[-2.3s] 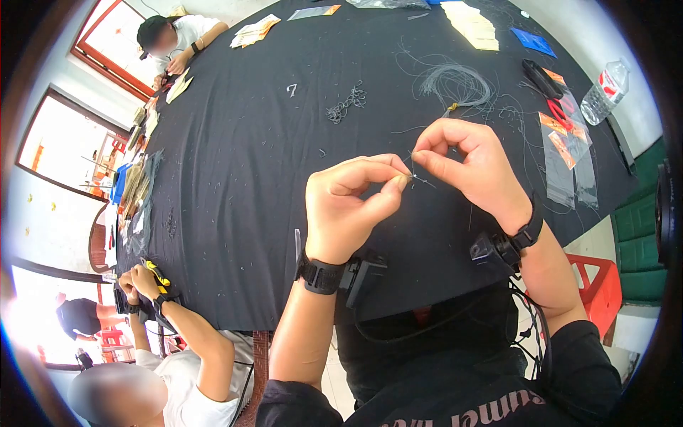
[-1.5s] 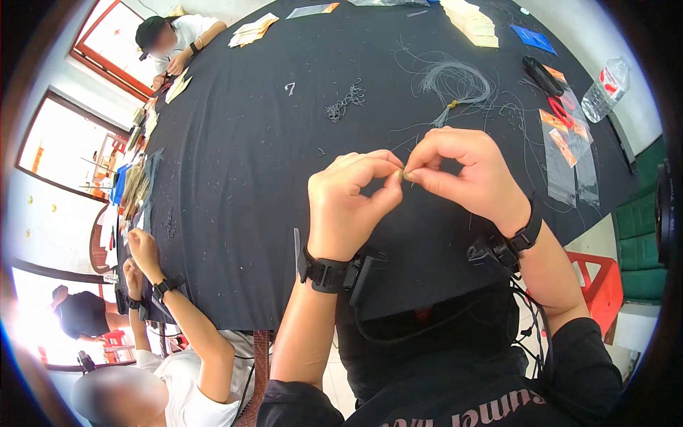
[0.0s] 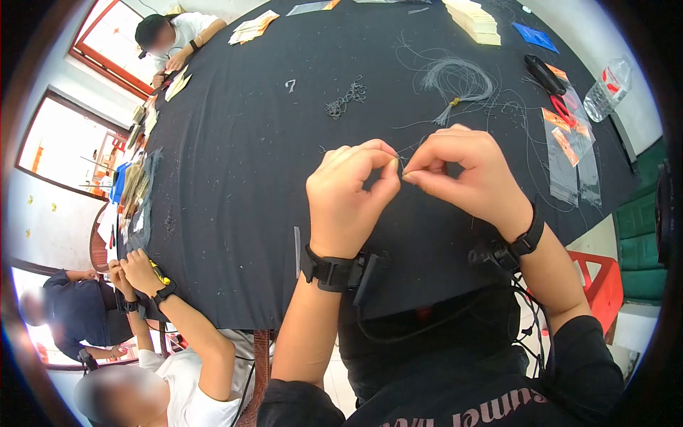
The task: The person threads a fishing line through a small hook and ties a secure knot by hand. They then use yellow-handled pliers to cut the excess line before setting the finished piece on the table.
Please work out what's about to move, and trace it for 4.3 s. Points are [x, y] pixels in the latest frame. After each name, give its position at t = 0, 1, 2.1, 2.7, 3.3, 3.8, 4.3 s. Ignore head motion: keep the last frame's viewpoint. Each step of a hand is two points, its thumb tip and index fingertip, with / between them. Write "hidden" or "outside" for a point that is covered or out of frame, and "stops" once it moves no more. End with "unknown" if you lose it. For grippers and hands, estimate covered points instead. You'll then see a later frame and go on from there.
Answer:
small metal fishing hook: [400, 162] [411, 162] [421, 174] [410, 163] [406, 168] [420, 175] [399, 158]
strand of gray fishing line: [402, 164] [420, 165] [431, 177] [420, 165] [409, 173] [429, 178] [403, 163]
left hand: [389, 164]/[388, 160] [401, 169]/[402, 163] [410, 179]/[413, 172] [400, 167]/[400, 160] [398, 172]/[396, 165] [405, 179]/[408, 174] [387, 164]/[387, 159]
right hand: [414, 177]/[418, 173] [418, 152]/[424, 149] [420, 156]/[426, 152] [417, 154]/[422, 149] [416, 166]/[420, 160] [422, 156]/[428, 149] [406, 170]/[410, 166]

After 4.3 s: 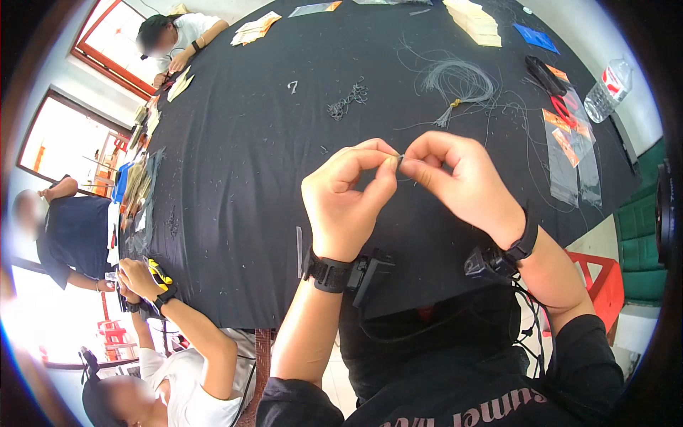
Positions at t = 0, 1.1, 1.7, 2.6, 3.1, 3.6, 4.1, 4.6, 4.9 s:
small metal fishing hook: [400, 159] [413, 170] hidden hidden hidden [417, 167] [415, 166] [420, 173] [420, 174]
strand of gray fishing line: [403, 163] [422, 174] [369, 172] [392, 172] [408, 153] [415, 158] [416, 161] [419, 167] [420, 167]
left hand: [388, 165]/[388, 160] [400, 175]/[402, 172] [329, 138]/[338, 130] [343, 142]/[353, 137] [383, 151]/[395, 149] [403, 161]/[411, 161] [403, 161]/[408, 162] [409, 167]/[410, 173] [410, 168]/[412, 175]
right hand: [407, 170]/[411, 166] [420, 160]/[423, 156] [393, 196]/[392, 204] [418, 160]/[414, 153] [417, 155]/[419, 139] [417, 158]/[421, 149] [419, 159]/[426, 151] [426, 163]/[431, 158] [428, 162]/[432, 159]

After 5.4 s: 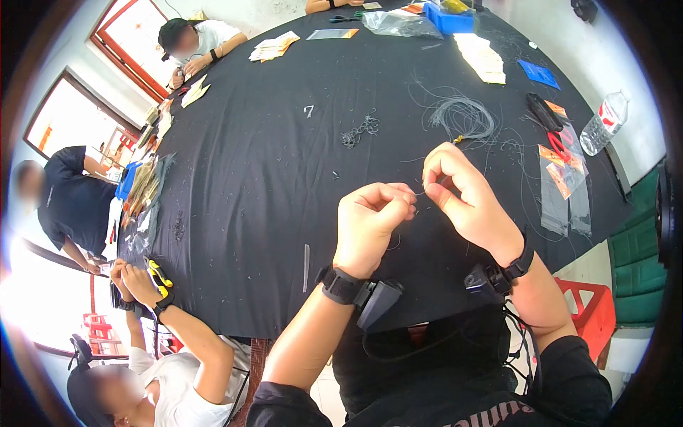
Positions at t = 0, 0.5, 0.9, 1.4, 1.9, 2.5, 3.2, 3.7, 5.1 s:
small metal fishing hook: hidden hidden hidden hidden hidden hidden hidden [399, 188] [414, 201]
strand of gray fishing line: [419, 193] [420, 196] [421, 197] [426, 186] [443, 175] [464, 167] [463, 161] [409, 190] [415, 206]
left hand: [406, 196]/[408, 201] [407, 199]/[410, 200] [407, 197]/[411, 199] [398, 192]/[403, 195] [394, 189]/[398, 194] [389, 187]/[394, 192] [377, 182]/[382, 187] [388, 192]/[392, 192] [401, 206]/[405, 197]
right hand: [427, 191]/[434, 186] [426, 195]/[434, 189] [430, 194]/[437, 189] [449, 173]/[455, 172] [506, 147]/[502, 151] [578, 135]/[569, 127] [594, 128]/[592, 117] [452, 164]/[447, 146] [424, 203]/[423, 200]

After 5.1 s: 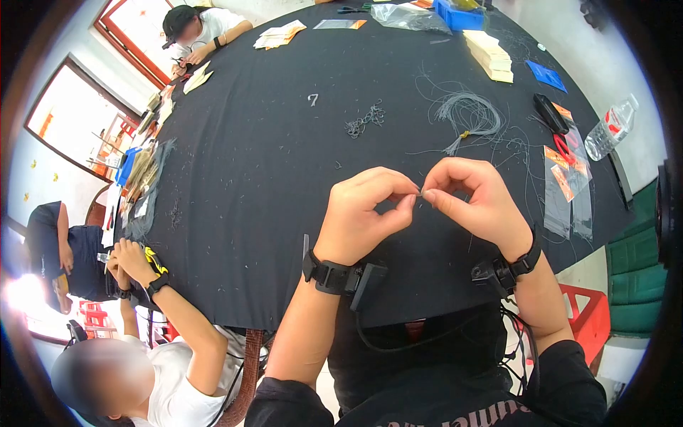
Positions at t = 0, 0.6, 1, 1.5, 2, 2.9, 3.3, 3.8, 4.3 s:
small metal fishing hook: [419, 193] [417, 202] [418, 201] [428, 196] [428, 193] [441, 186] [434, 186] [427, 184] [422, 192]
strand of gray fishing line: [420, 199] [419, 202] [421, 201] [426, 198] [429, 198] [444, 197] [433, 191] [424, 187] [424, 198]
left hand: [406, 198]/[411, 189] [402, 200]/[405, 195] [402, 200]/[406, 196] [410, 193]/[418, 189] [415, 199]/[415, 190] [396, 191]/[400, 183] [424, 198]/[422, 185] [413, 193]/[411, 187] [412, 195]/[409, 190]
right hand: [430, 196]/[429, 193] [425, 200]/[429, 197] [430, 199]/[433, 196] [436, 189]/[439, 184] [435, 188]/[437, 184] [445, 179]/[444, 179] [435, 178]/[437, 179] [435, 181]/[430, 175] [429, 192]/[432, 190]

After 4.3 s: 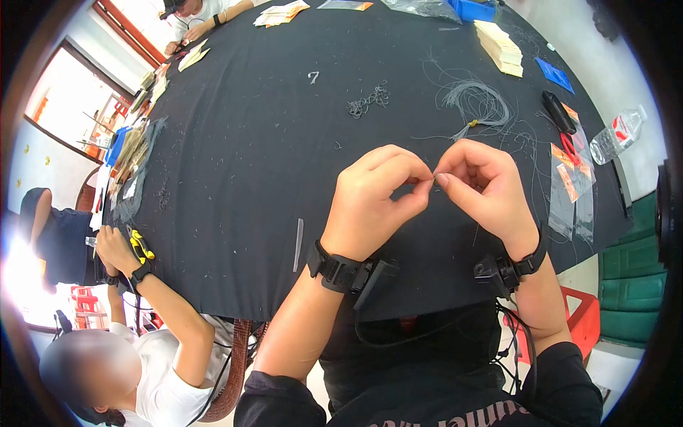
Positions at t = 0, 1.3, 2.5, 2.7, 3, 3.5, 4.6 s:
small metal fishing hook: [433, 178] [436, 171] [450, 205] [452, 186] [445, 183] [438, 189] [436, 184]
strand of gray fishing line: [434, 186] [437, 178] [451, 212] [451, 195] [452, 197] [447, 223] [442, 222]
left hand: [422, 181]/[420, 176] [427, 178]/[425, 166] [440, 202]/[440, 201] [442, 188]/[446, 200] [435, 187]/[446, 210] [427, 194]/[419, 219] [410, 151]/[399, 205]
right hand: [440, 179]/[443, 177] [446, 170]/[436, 166] [448, 197]/[452, 193] [449, 178]/[456, 181] [450, 175]/[458, 174] [444, 186]/[448, 181] [437, 176]/[443, 180]

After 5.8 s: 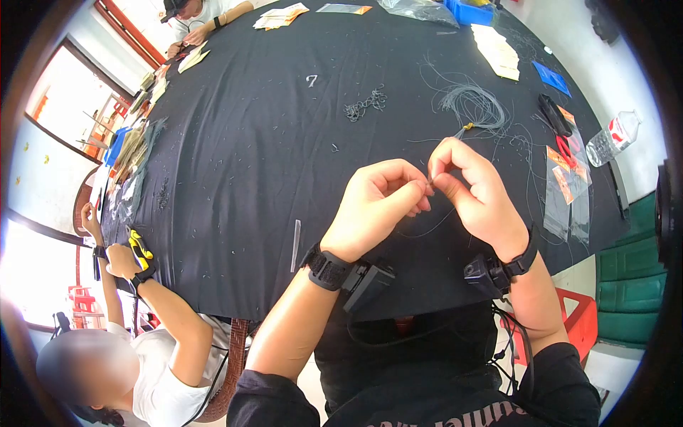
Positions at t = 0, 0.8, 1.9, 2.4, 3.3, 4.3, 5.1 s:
left hand: [424, 183]/[428, 190] [426, 184]/[432, 194] [424, 189]/[432, 199] [427, 188]/[433, 200] [427, 188]/[433, 198] [428, 191]/[429, 204] [422, 188]/[428, 200]

